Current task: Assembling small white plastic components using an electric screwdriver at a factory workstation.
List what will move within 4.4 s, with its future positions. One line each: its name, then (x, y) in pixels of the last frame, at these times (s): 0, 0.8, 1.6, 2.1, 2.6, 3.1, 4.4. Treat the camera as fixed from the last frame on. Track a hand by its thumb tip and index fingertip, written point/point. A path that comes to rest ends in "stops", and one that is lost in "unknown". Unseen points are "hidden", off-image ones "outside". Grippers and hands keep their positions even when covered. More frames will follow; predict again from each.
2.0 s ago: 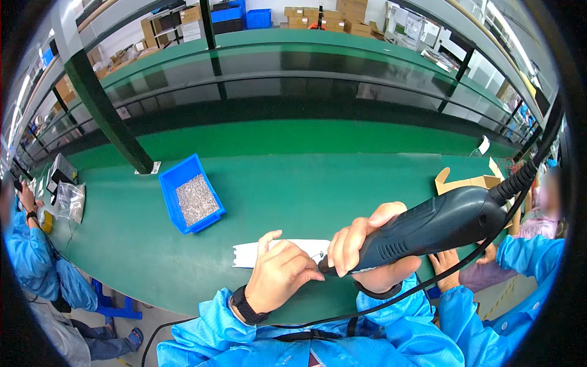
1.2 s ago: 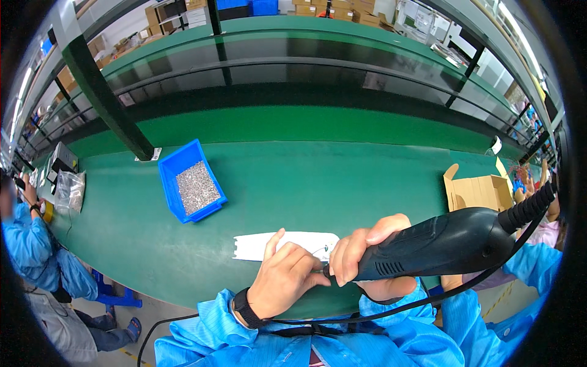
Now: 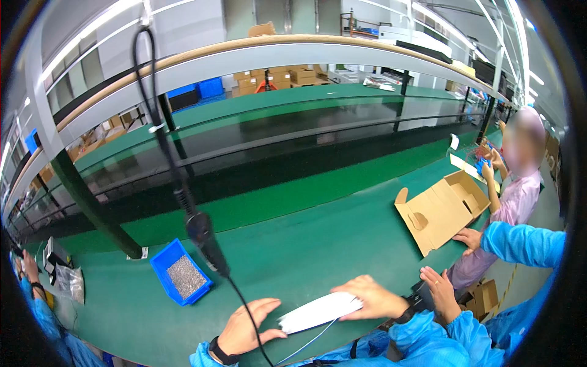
white curved plastic part with wire: (319, 311) (273, 179) (341, 171) stops
left hand: (287, 334)/(277, 307) (253, 316)/(251, 313) (224, 314)/(191, 295) (217, 323)/(188, 301) (215, 311)/(196, 292) (228, 311)/(209, 290) (235, 301)/(224, 287)
right hand: (342, 318)/(333, 292) (292, 193)/(293, 171) (344, 236)/(346, 224) (342, 236)/(345, 224) (340, 239)/(339, 227) (355, 242)/(354, 227) (345, 226)/(345, 215)

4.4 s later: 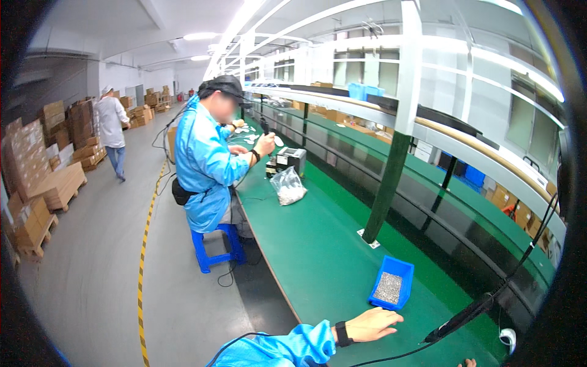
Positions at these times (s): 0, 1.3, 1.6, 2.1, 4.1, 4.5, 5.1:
left hand: (392, 331)/(400, 318) (337, 323)/(335, 319) (337, 324)/(335, 321) (328, 268)/(346, 268) (274, 341)/(270, 340) (414, 283)/(423, 274) (459, 261)/(456, 254)

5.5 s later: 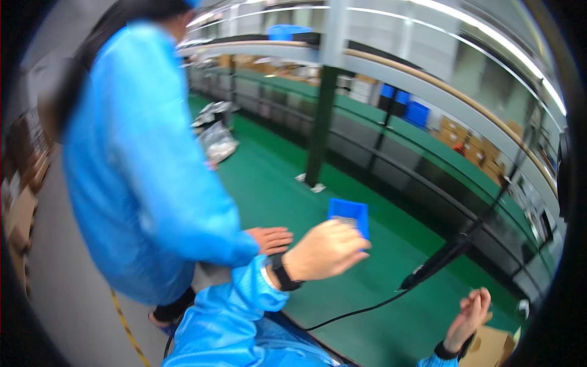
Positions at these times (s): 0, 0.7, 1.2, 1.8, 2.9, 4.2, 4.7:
left hand: (364, 260)/(363, 251) (387, 210)/(388, 190) (418, 254)/(422, 228) (405, 236)/(413, 216) (346, 243)/(347, 234) (342, 237)/(344, 235) (343, 241)/(345, 238)
right hand: (475, 297)/(476, 288) (380, 317)/(382, 306) (340, 297)/(350, 263) (344, 295)/(360, 272) (422, 286)/(426, 277) (413, 290)/(418, 285) (414, 287)/(412, 284)

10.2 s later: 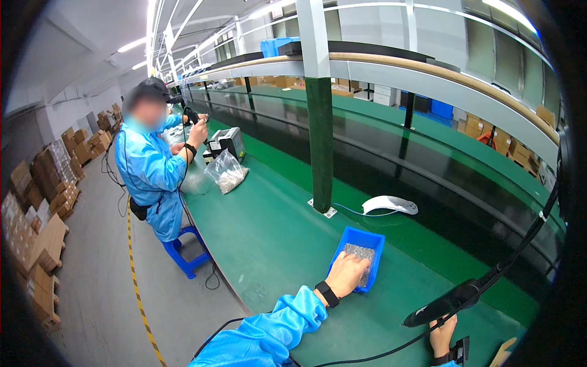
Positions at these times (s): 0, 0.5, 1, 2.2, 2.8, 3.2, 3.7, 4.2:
left hand: (364, 269)/(366, 268) (356, 258)/(355, 255) (357, 244)/(360, 233) (355, 244)/(357, 234) (353, 244)/(357, 235) (355, 254)/(361, 242) (348, 264)/(351, 256) (343, 267)/(354, 258)
right hand: (433, 321)/(440, 311) (432, 316)/(435, 309) outside outside outside outside (495, 328)/(503, 321) unknown

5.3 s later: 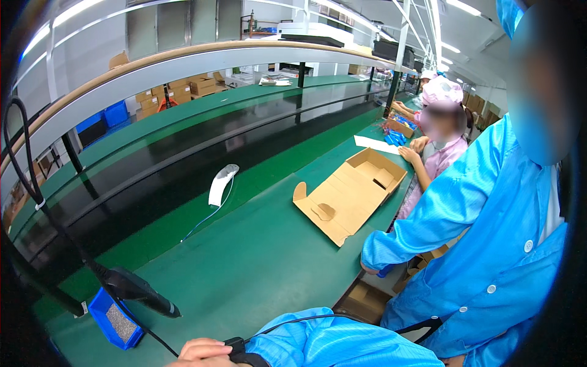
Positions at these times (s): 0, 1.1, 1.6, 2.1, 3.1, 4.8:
black electric screwdriver: (138, 290) (138, 290) (138, 290) (138, 291) (182, 261) (209, 256)
left hand: outside (259, 352)/(210, 322) (105, 335)/(84, 321) (143, 324)/(135, 324) (145, 312)/(129, 301) (136, 315)/(134, 311)
right hand: outside (164, 311)/(155, 302) (182, 257)/(180, 246) (161, 318)/(136, 273) (190, 277)/(180, 240) (228, 269)/(220, 256)

